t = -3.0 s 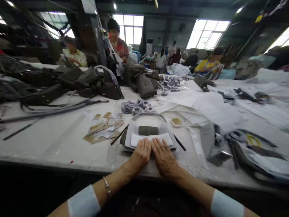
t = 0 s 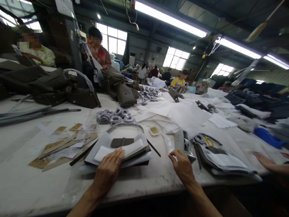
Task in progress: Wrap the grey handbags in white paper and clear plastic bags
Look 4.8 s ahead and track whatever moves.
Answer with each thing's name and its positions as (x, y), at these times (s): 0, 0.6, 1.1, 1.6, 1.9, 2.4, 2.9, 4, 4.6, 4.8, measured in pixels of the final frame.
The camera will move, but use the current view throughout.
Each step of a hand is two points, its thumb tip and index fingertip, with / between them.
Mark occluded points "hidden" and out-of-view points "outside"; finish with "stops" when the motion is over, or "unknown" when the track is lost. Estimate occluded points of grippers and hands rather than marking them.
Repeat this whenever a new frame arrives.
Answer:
translucent white paper strip: (170, 146) (148, 173) (142, 175) (135, 178) (134, 180) (134, 134) (133, 129) (138, 148) (134, 151) (135, 154)
left hand: (113, 163)/(124, 151) (112, 163)/(123, 147) (110, 161)/(121, 146) (111, 162)/(123, 148) (123, 161)/(128, 153) (122, 162)/(127, 153) (119, 163)/(124, 155) (128, 167)/(130, 161) (131, 164)/(137, 157) (131, 164)/(136, 157)
right hand: (171, 154)/(170, 157) (158, 158)/(157, 157) unknown

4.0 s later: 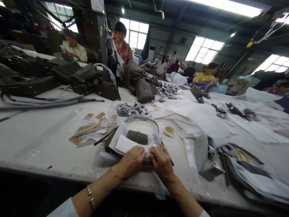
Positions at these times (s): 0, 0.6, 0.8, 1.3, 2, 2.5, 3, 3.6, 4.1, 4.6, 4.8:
translucent white paper strip: (154, 145) (151, 147) (150, 150) (151, 152) (151, 153) (153, 153) (154, 154) (155, 154) (155, 152) stops
left hand: (144, 161)/(145, 155) (147, 159)/(153, 153) (146, 159)/(152, 153) (146, 158)/(151, 152) (146, 164)/(152, 157) (148, 161)/(155, 157) (150, 161)/(156, 158) (147, 166)/(155, 161) (147, 166)/(153, 167) (150, 169)/(156, 162) (151, 169)/(156, 162)
right hand: (155, 154)/(149, 152) (151, 147)/(151, 150) (147, 135)/(145, 135) (151, 137)/(150, 141) (167, 195)/(161, 182) (160, 186)/(154, 183) (158, 193)/(154, 197) (159, 161)/(153, 159) (155, 152)/(151, 152) (153, 148)/(153, 152) (153, 148)/(154, 152)

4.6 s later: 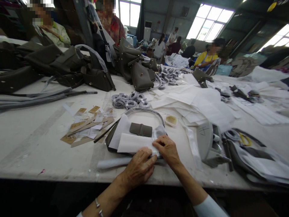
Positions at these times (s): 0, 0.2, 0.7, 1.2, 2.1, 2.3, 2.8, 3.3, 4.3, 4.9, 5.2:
grey handbag with white paper padding: (138, 139) (138, 138) (140, 139) (138, 140) (140, 139) (138, 139) (137, 139) (139, 139) (137, 140) (142, 143) (143, 142)
translucent white paper strip: (156, 145) (157, 143) (159, 145) (159, 146) (159, 145) (158, 144) (158, 147) (159, 144) (160, 139) stops
piece of clear tape: hidden hidden hidden hidden (199, 166) (162, 154) (151, 144) (155, 139) hidden hidden hidden
left hand: (152, 164)/(158, 157) (154, 164)/(159, 157) (155, 163)/(161, 154) (154, 161)/(160, 154) (154, 162)/(161, 155) (154, 162)/(160, 155) (153, 163)/(160, 155) (153, 163)/(160, 155) (114, 153)/(119, 138) (129, 167)/(126, 152) (123, 162)/(131, 152)
right hand: (155, 142)/(155, 146) (155, 141)/(155, 146) (193, 140)/(193, 139) (224, 147)/(219, 150) (199, 164)/(200, 168) (167, 157)/(168, 160) (152, 147)/(151, 144) (155, 134)/(155, 129) (150, 140)/(147, 136) (141, 161)/(137, 140) (141, 160)/(137, 140)

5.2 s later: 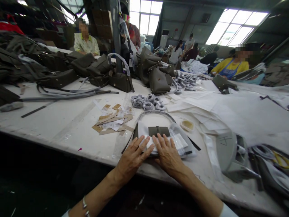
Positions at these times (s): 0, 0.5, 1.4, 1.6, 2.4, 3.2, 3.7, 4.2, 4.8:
grey handbag with white paper padding: (160, 140) (160, 140) (159, 140) (160, 139) (158, 138) (159, 138) (159, 139) (159, 139) (154, 139)
translucent white paper strip: hidden hidden hidden hidden hidden (210, 145) (216, 164) (153, 199) (148, 142)
left hand: (143, 153)/(151, 145) (142, 154)/(150, 148) (146, 154)/(150, 146) (143, 150)/(150, 144) (142, 150)/(149, 145) (142, 150)/(149, 144) (143, 150)/(149, 144) (143, 150)/(148, 144) (141, 150)/(147, 141)
right hand: (156, 157)/(153, 137) (157, 153)/(151, 141) (152, 158)/(151, 142) (148, 157)/(151, 139) (173, 129)/(174, 121) (209, 149)/(208, 149) (207, 153)/(206, 154) outside (149, 125)/(148, 127)

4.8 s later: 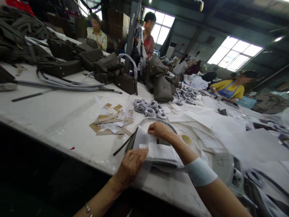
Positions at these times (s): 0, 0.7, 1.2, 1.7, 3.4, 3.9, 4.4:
grey handbag with white paper padding: (156, 149) (157, 146) (157, 138) (158, 138) (160, 139) (154, 136) (159, 144)
translucent white paper strip: (148, 151) (140, 141) (134, 140) (135, 143) (136, 142) (132, 139) (138, 145)
left hand: (140, 160)/(148, 150) (132, 156)/(142, 148) (137, 153)/(135, 142) (134, 153)/(135, 142) (132, 154)/(135, 143) (133, 152)/(133, 141) (136, 155)/(141, 145)
right hand: (151, 133)/(149, 134) (173, 132)/(167, 136) unknown

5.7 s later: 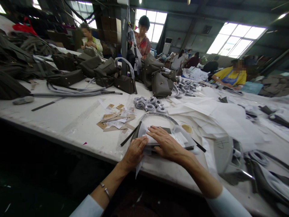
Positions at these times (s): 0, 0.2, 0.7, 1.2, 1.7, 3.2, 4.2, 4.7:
translucent white paper strip: (142, 142) (145, 146) (146, 147) (146, 146) (145, 143) (148, 132) (148, 134) (149, 138)
left hand: (140, 149)/(149, 139) (143, 147)/(148, 139) (143, 148)/(149, 140) (146, 148)/(149, 141) (143, 148)/(149, 141) (147, 140)/(153, 133) (144, 145)/(153, 141) (147, 144)/(152, 138)
right hand: (156, 147)/(146, 134) (153, 149)/(145, 139) (150, 150)/(147, 142) (149, 147)/(147, 145) (143, 170)/(140, 168) (153, 161)/(151, 160) (155, 160)/(151, 162) (155, 157)/(152, 158)

